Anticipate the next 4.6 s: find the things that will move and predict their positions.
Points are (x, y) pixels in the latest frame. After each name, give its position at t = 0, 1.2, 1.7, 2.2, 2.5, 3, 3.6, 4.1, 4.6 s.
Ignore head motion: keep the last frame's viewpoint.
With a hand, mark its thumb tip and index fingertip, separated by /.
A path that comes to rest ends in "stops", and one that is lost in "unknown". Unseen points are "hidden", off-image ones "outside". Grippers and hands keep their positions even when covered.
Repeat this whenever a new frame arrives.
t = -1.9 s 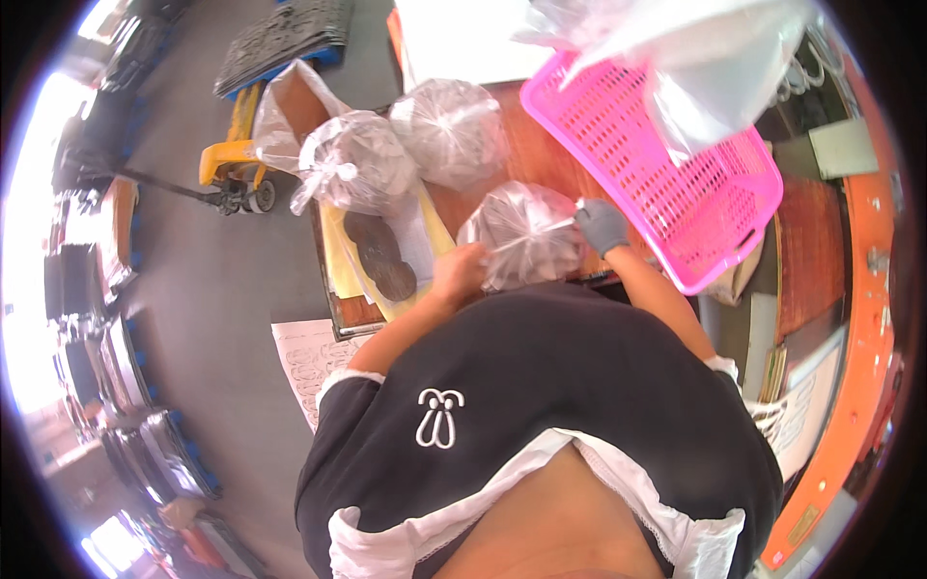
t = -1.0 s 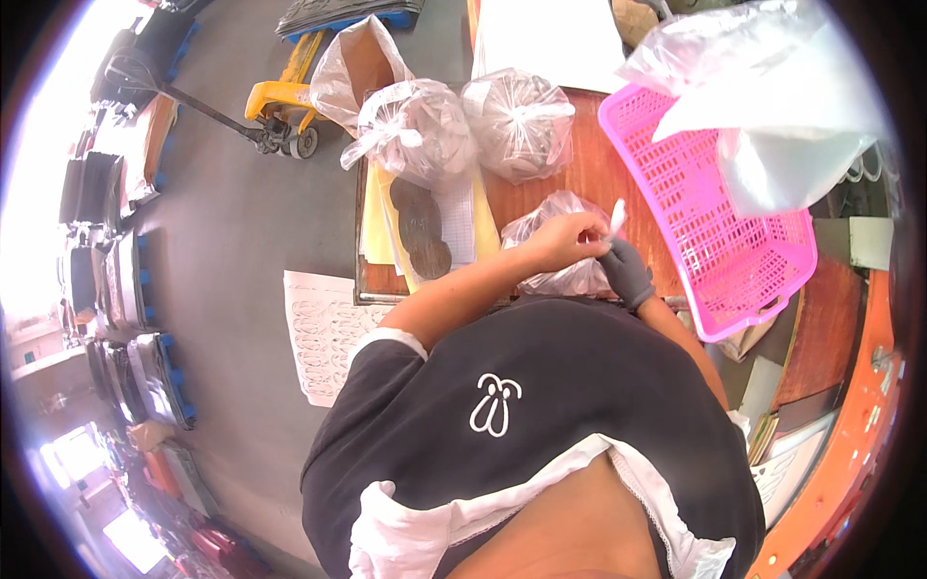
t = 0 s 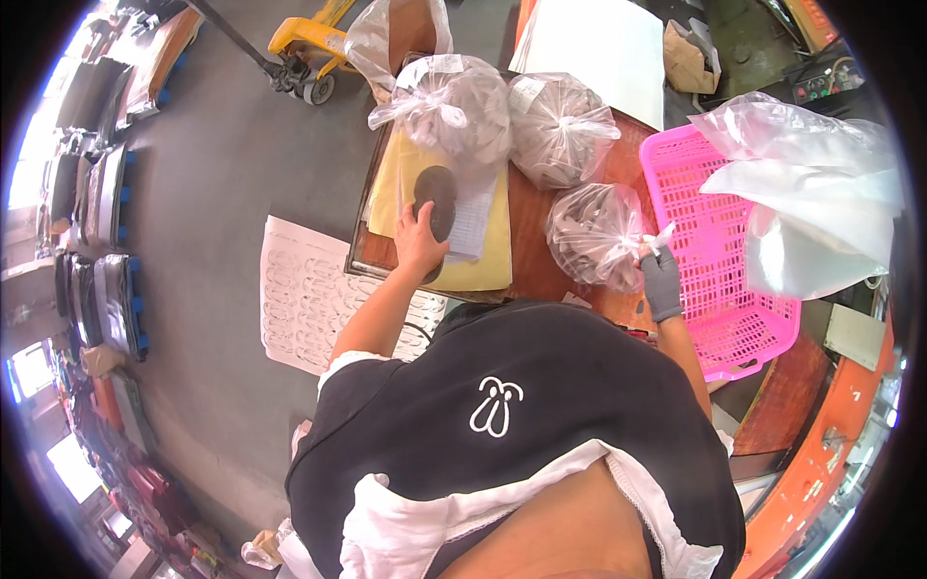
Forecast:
clear labelled bag of pale cut pieces: (452, 109) (452, 109) (452, 109) (449, 109) (451, 113) (476, 95) (533, 209) (478, 230) (480, 232)
dark sole-shaped template: (433, 214) (475, 235) (427, 231) (484, 211) (483, 209) (480, 209) (447, 234) hidden hidden
white gridded paper form: (472, 214) (522, 212) (486, 228) (505, 235) (505, 235) (505, 235) hidden hidden hidden
left hand: (442, 244)/(429, 202) (464, 280)/(463, 233) (438, 283)/(420, 240) (479, 264)/(482, 224) (486, 265)/(485, 226) (488, 263)/(486, 226) (439, 162)/(425, 148) (438, 168)/(436, 155) (431, 164)/(429, 158)
right hand: (643, 247)/(639, 239) (552, 229)/(559, 206) (506, 258)/(510, 241) (454, 122)/(460, 89) (460, 95)/(461, 96) (508, 75)/(505, 90) (554, 207)/(551, 210) (516, 260)/(519, 245) (550, 271)/(550, 243)

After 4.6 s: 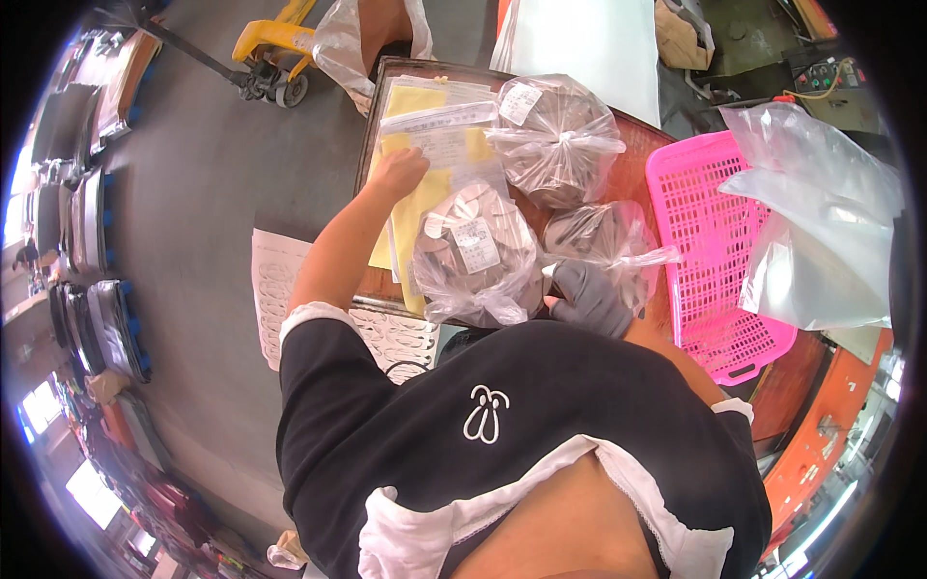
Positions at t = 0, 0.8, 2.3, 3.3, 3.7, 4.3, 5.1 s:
left hand: (418, 178)/(416, 171) (438, 166)/(439, 164) (427, 165)/(427, 165) (431, 169)/(428, 167) (430, 167)/(428, 165) (431, 166)/(429, 166) (424, 168)/(414, 149)

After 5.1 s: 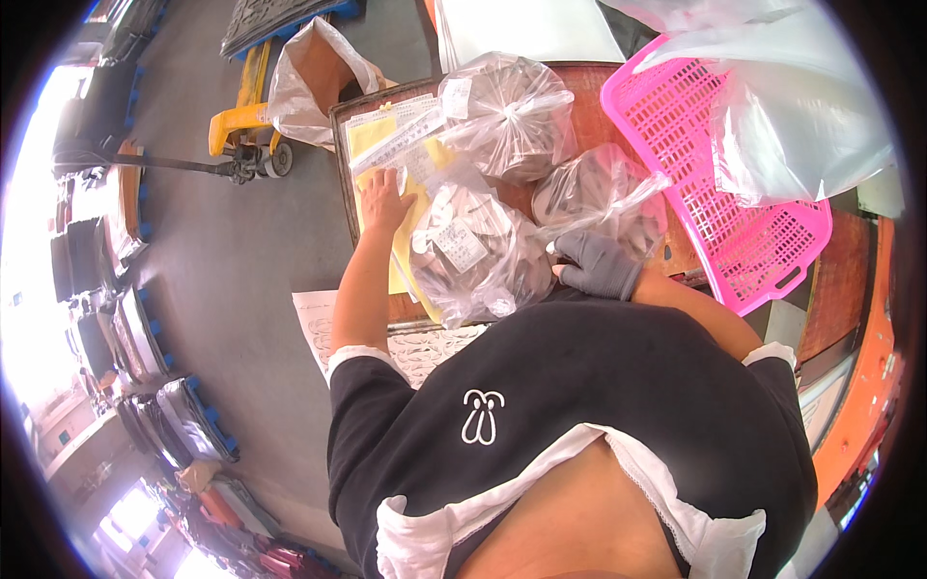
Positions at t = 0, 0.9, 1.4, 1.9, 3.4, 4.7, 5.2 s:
clear knotted bag of cut pieces: (600, 203) (612, 203) (629, 205) (614, 202) (418, 121) (382, 115) (382, 115)
clear labelled bag of pale cut pieces: (478, 253) (478, 253) (478, 253) (478, 253) (478, 253) (486, 255) (417, 214)
small white label: (401, 179) (583, 149) (575, 172) hidden hidden hidden hidden
left hand: (406, 190)/(391, 176) (570, 181)/(574, 172) (556, 200)/(559, 193) (577, 186)/(591, 159) (393, 87)/(384, 84) (491, 277)/(497, 272) (400, 224)/(406, 228)
right hand: (558, 270)/(561, 256) (603, 256)/(600, 229) (597, 234)/(595, 213) (599, 252)/(597, 239) (618, 272)/(619, 256) (610, 272)/(611, 260) (607, 271)/(607, 261)

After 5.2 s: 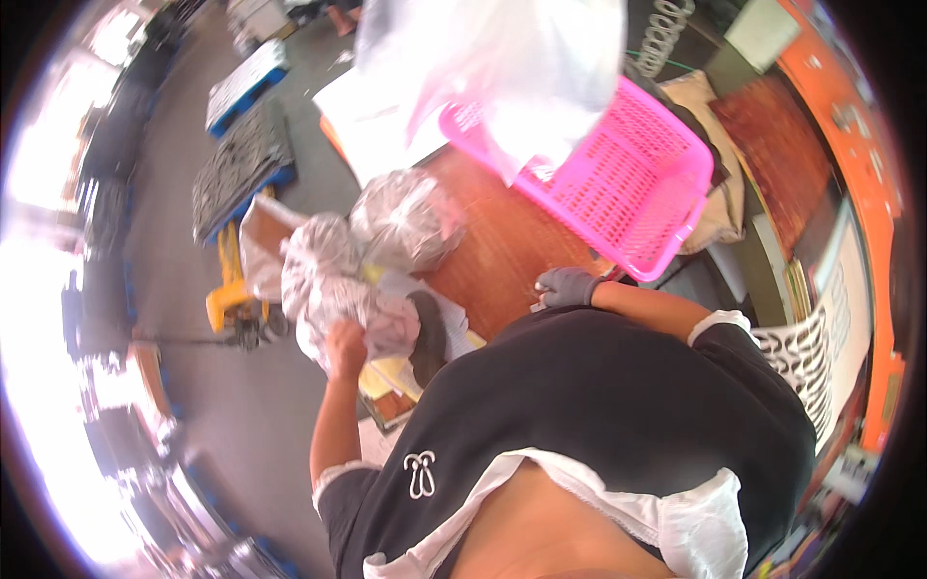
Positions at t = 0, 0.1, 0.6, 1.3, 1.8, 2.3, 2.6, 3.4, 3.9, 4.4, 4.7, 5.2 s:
pink plastic basket: (601, 171) (601, 171) (605, 159) (556, 167) (681, 273) stops
pale pink sheet with cut-outs: (811, 355) (811, 355) (811, 355) (811, 355) (811, 355) (815, 345) (810, 334) (828, 335) (836, 319) stops
red-brown sliding press board with black mat: (775, 152) (775, 152) (775, 152) (775, 152) (775, 152) (775, 152) (835, 346) (849, 373) (849, 368) (854, 387) (854, 401) (854, 401)
left hand: (357, 336)/(362, 336) (366, 351)/(371, 346) (441, 303)/(432, 272) (524, 208)/(514, 193) (723, 295)/(739, 275) (790, 382)/(804, 374) (787, 376)/(796, 371) (858, 378)/(864, 374) unknown
right hand: (541, 298)/(541, 290) (543, 289)/(541, 276) (587, 266)/(593, 252) (662, 359)/(663, 352) (719, 425)/(717, 418) (763, 467)/(763, 467) (795, 469)/(798, 471) (826, 425)/(826, 424) (832, 406)/(836, 402) (839, 418)/(845, 412) (836, 477)/(838, 479) (846, 478)/(847, 481)

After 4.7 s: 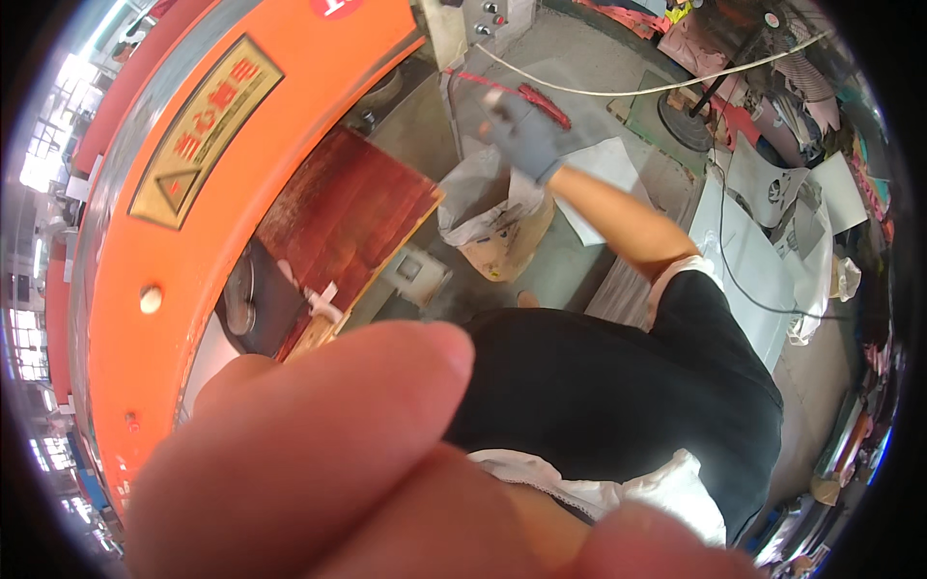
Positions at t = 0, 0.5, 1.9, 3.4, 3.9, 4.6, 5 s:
pale pink sheet with cut-outs: (210, 362) (210, 362) (229, 425) (276, 501) (287, 508) (295, 512) (288, 505)
sole-shaped cutting die: (239, 294) (239, 294) (239, 294) (239, 294) (239, 294) (239, 294) (404, 360)
red-brown sliding press board with black mat: (282, 297) (282, 297) (260, 355) (290, 457) (306, 466) stops
left hand: (592, 507)/(671, 500) (428, 231)/(422, 208) (258, 393)/(255, 397) (294, 537)/(284, 540) (293, 553)/(297, 555) (273, 547)/(271, 547) (336, 534)/(317, 521)
right hand: (478, 132)/(484, 107) (487, 2)/outside (418, 209)/(410, 194) (390, 432)/(388, 418) (433, 445)/(438, 446) (397, 465)/(408, 455) (398, 412)/(422, 378)

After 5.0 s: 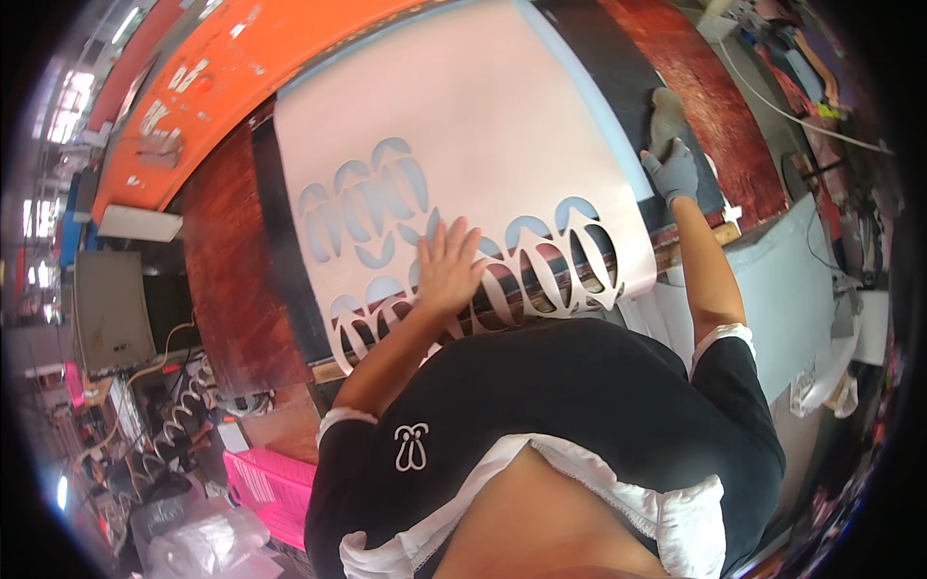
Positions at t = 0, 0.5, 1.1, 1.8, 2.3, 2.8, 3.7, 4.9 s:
pale pink sheet with cut-outs: (456, 181) (443, 190) (430, 197) (433, 198) (441, 206) (478, 224) (484, 259) (515, 387)
sole-shaped cutting die: (666, 124) (613, 111) (432, 170) (437, 174) (452, 163) (452, 163) hidden (516, 332)
red-brown sliding press board with black mat: (456, 181) (456, 181) (456, 181) (456, 181) (447, 201) (468, 182) (484, 221) (507, 319)
left hand: (469, 261)/(462, 229) (484, 261)/(477, 231) (429, 283)/(422, 262) (427, 286)/(421, 266) (399, 343)/(396, 335) (383, 319)/(381, 315) (380, 304)/(375, 304) (447, 452)/(445, 456)
right hand: (646, 154)/(679, 140) (622, 141)/(631, 121) (469, 204)/(483, 154) (483, 202)/(492, 172) (596, 260)/(599, 251) (582, 257)/(588, 240) (660, 232)/(667, 226) (515, 389)/(542, 358)

